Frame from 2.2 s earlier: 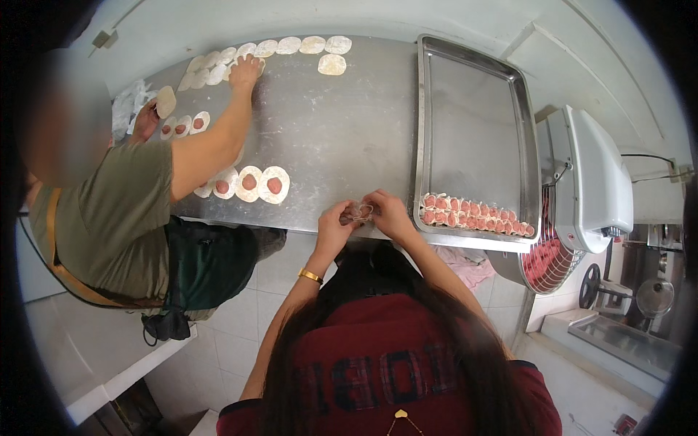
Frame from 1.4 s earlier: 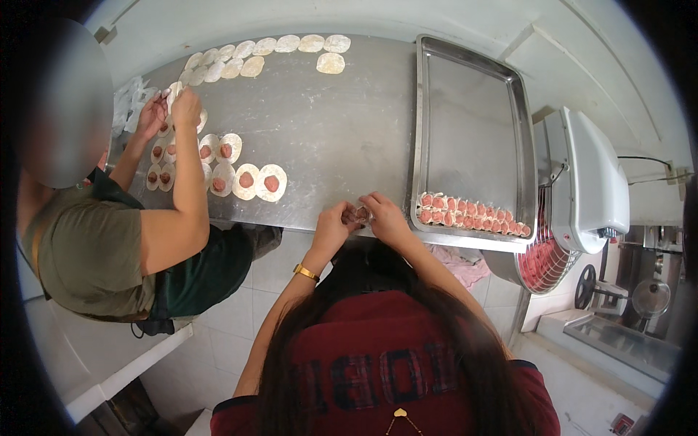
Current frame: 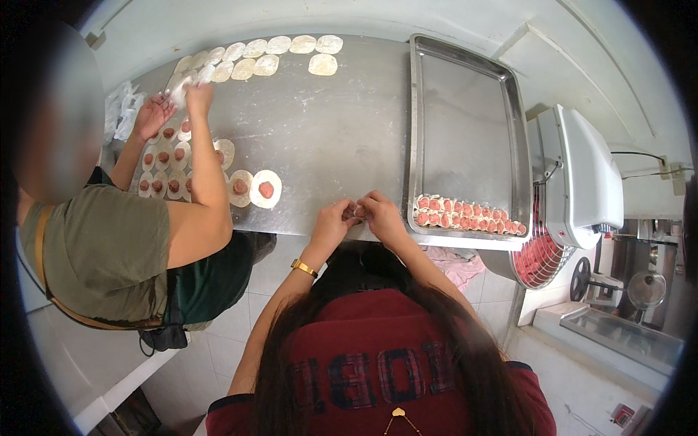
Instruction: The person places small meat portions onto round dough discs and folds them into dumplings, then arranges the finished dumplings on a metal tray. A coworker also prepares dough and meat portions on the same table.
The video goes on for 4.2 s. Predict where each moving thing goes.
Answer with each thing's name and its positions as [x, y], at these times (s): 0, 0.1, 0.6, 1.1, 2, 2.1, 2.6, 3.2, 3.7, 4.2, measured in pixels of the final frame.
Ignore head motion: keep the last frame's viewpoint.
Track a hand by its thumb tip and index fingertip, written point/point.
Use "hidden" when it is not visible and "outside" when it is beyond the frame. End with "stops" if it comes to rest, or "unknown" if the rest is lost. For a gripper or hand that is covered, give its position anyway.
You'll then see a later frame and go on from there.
open-top meat dumpling: [356, 211] [359, 209] [358, 208] [363, 203] [419, 186] [417, 188] [419, 187] stops
dough wrapper with meat filling: [265, 189] [265, 189] [265, 189] [265, 189] [265, 189] [265, 189] [265, 189] [262, 192] [343, 207] [351, 212]
left hand: [354, 220]/[352, 207] [353, 218]/[352, 204] [355, 217]/[353, 205] [341, 221]/[343, 212] [322, 240]/[323, 233] [322, 242]/[322, 234] [284, 230]/[280, 223] [256, 196]/[254, 194] [326, 207]/[332, 199] [339, 214]/[341, 207]
right hand: [366, 215]/[360, 201] [368, 212]/[362, 200] [370, 211]/[362, 201] [369, 210]/[359, 196] [429, 194]/[417, 180] [429, 190]/[415, 180] [428, 192]/[416, 181] [412, 192]/[399, 176] [357, 200]/[354, 198] [361, 213]/[358, 205]

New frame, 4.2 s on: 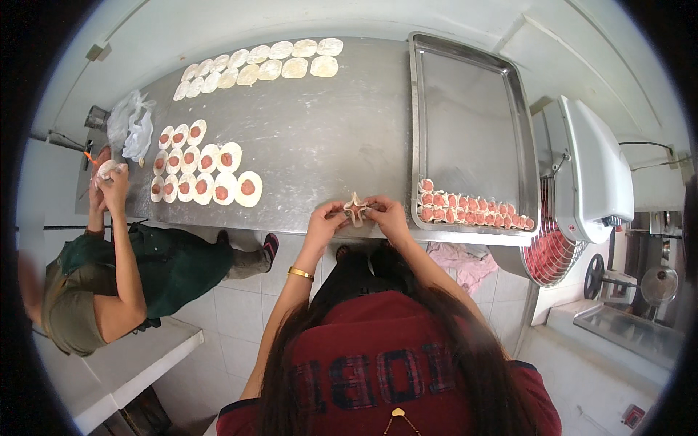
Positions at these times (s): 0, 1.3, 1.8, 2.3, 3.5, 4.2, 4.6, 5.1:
dough wrapper with meat filling: [356, 209] [361, 218] [366, 220] [365, 219] [366, 213] [368, 211] [368, 206] [483, 192]
left hand: [345, 212]/[348, 205] [362, 224]/[354, 214] [369, 225]/[357, 219] [363, 227]/[358, 216] [364, 220]/[362, 207] [292, 187]/[287, 182] [225, 171]/[217, 174] [210, 157]/[212, 157]
right hand: [367, 211]/[364, 203] [372, 213]/[367, 204] [375, 219]/[370, 210] [380, 222]/[370, 210] [377, 217]/[369, 203] [373, 217]/[364, 204] [373, 214]/[366, 206] [480, 200]/[484, 183]

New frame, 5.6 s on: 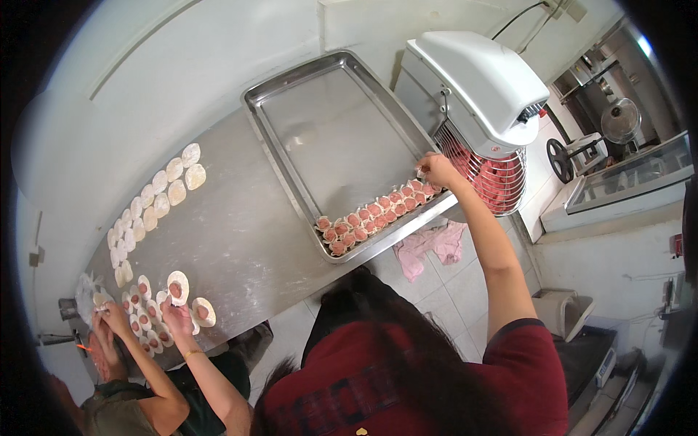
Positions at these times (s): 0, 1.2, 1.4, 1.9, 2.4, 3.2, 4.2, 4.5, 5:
dough wrapper with meat filling: [177, 288] [274, 266] stops
left hand: [166, 298]/[168, 292] [255, 280]/[255, 274] stops
right hand: [428, 173]/[418, 165] [421, 183]/[404, 187] [419, 181]/[406, 185] [419, 188]/[404, 185] [414, 180]/[407, 176] [417, 186]/[404, 183] [421, 181]/[409, 180] [431, 163]/[412, 160] [428, 177]/[412, 178]

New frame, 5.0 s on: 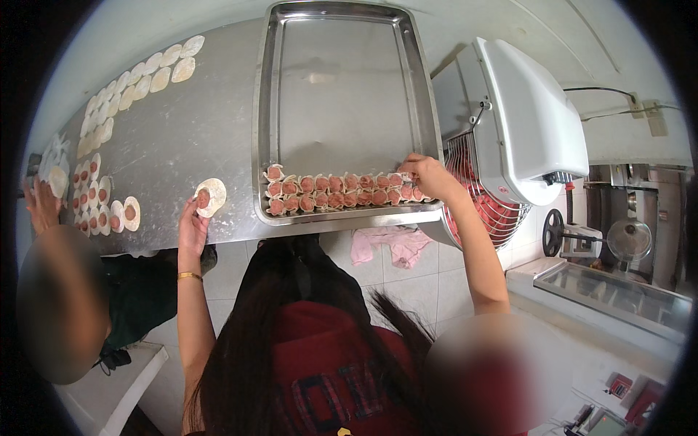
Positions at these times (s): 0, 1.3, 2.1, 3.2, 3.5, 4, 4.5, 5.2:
dough wrapper with meat filling: [208, 197] [209, 198] [220, 200] [223, 210] [211, 207] [224, 214] [232, 220] [231, 221]
left hand: [194, 201]/[197, 195] [192, 202]/[199, 196] [198, 203]/[207, 193] [211, 221]/[211, 215] [204, 219]/[200, 215] [220, 228]/[216, 224] [234, 227]/[226, 217] [235, 227]/[226, 220]
right hand: [417, 178]/[400, 170] [418, 174]/[410, 168] [268, 176]/[261, 161] [229, 206]/[227, 196] [223, 214]/[223, 198] [238, 214]/[231, 203] [244, 214]/[236, 211] [246, 215]/[237, 211]

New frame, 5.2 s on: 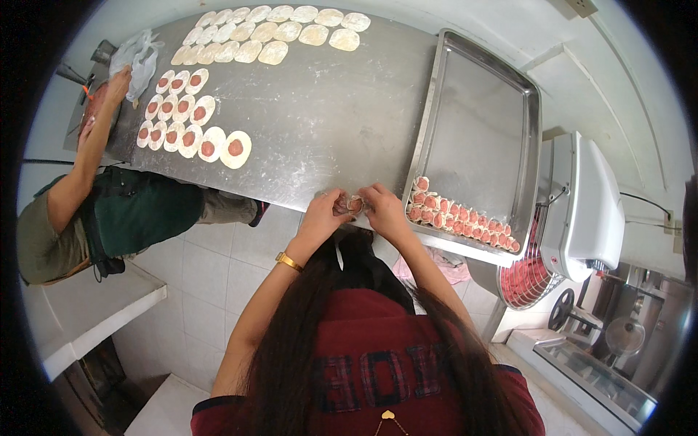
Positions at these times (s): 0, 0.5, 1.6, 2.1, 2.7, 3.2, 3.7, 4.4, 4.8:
dough wrapper with meat filling: [351, 204] [353, 203] [351, 198] [349, 195] [352, 200] [520, 218] [511, 231] stops
left hand: [353, 211]/[346, 201] [357, 211]/[347, 201] [350, 205]/[347, 193] [345, 203]/[346, 191] [331, 205]/[332, 195] [314, 200]/[315, 195] [310, 197]/[310, 192] stops
right hand: [369, 205]/[361, 198] [366, 206]/[358, 196] [366, 203]/[360, 190] [365, 202]/[357, 187] [363, 202]/[355, 190] [517, 224]/[516, 210] [508, 234]/[505, 223] [506, 231]/[501, 223] [522, 229]/[520, 212]

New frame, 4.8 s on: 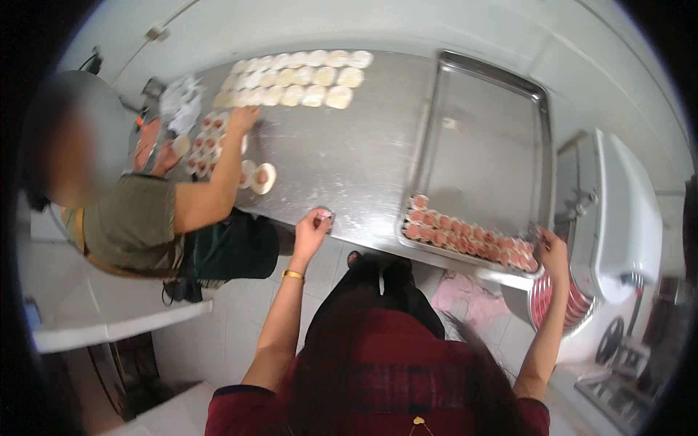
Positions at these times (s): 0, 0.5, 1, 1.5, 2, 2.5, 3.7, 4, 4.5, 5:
dough wrapper with meat filling: [263, 178] [266, 179] [275, 193] [340, 215] [343, 218] [342, 218] [349, 226] [349, 224] stops
left hand: [325, 220]/[324, 215] [263, 190]/[255, 188] [269, 198]/[277, 192] [330, 218]/[337, 211] [339, 224]/[341, 219] [340, 228]/[340, 217] [355, 236]/[351, 225] [354, 237]/[348, 225] [354, 234]/[350, 223] [354, 228]/[351, 219]
right hand: [543, 246]/[540, 228] [501, 222]/[494, 205] [386, 219]/[381, 207] [362, 216]/[361, 213] [359, 223]/[360, 214] [365, 231]/[364, 214] [369, 233]/[363, 221] [368, 227]/[361, 218] [367, 228]/[361, 219] [371, 228]/[364, 212]

